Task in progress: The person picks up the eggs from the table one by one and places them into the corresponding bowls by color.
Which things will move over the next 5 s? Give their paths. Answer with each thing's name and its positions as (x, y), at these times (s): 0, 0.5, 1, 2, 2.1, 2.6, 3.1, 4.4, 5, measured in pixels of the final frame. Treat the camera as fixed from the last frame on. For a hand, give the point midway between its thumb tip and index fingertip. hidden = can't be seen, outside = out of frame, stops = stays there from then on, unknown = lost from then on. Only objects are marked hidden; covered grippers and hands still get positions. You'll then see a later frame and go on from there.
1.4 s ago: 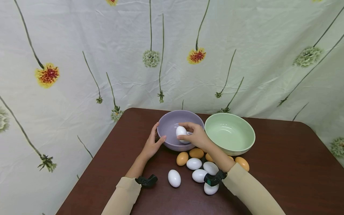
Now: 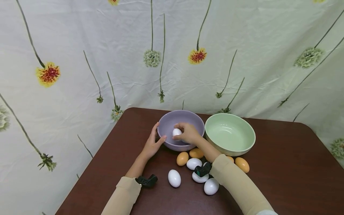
white egg: (177, 134) (177, 138) (177, 140) (180, 141) stops
right hand: (166, 132) (166, 137) (167, 141) (166, 132) (166, 131) (169, 130) (175, 132) (188, 149) (194, 161)

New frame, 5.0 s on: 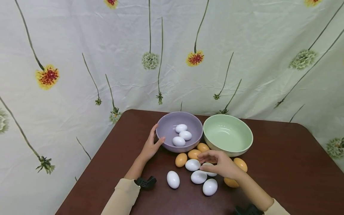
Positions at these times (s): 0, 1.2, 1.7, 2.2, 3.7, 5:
white egg: (210, 187) (210, 187) (210, 189) (211, 191) (206, 175) (195, 149)
right hand: (192, 162) (201, 185) (201, 188) (201, 193) (196, 175) (185, 147)

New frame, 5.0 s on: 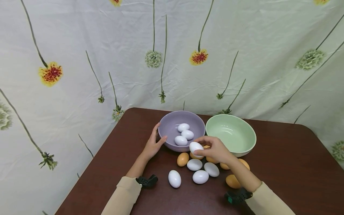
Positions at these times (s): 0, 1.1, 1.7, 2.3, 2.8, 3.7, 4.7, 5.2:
white egg: (197, 149) (191, 135) (187, 135) (186, 137) (186, 140) stops
right hand: (187, 147) (182, 132) (177, 134) (176, 136) (176, 140) (176, 142) (176, 142) (175, 139)

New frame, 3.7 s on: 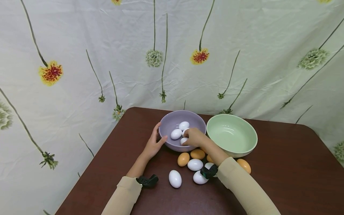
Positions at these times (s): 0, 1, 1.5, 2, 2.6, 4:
right hand: (177, 142) (177, 142) (176, 138) (177, 136) (183, 139) (189, 160)

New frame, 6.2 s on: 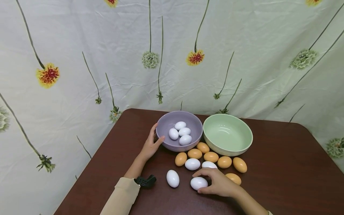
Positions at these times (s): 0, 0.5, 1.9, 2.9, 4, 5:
white egg: (199, 183) (199, 181) (193, 157) (186, 143) (177, 138) (175, 140)
right hand: (188, 183) (189, 180) (183, 156) (178, 142) (168, 136) (166, 139)

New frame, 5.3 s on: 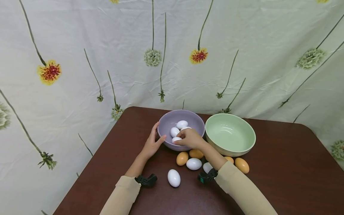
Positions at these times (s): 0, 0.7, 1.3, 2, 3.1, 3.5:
right hand: (168, 140) (170, 143) (170, 142) (169, 136) (186, 141) (189, 147)

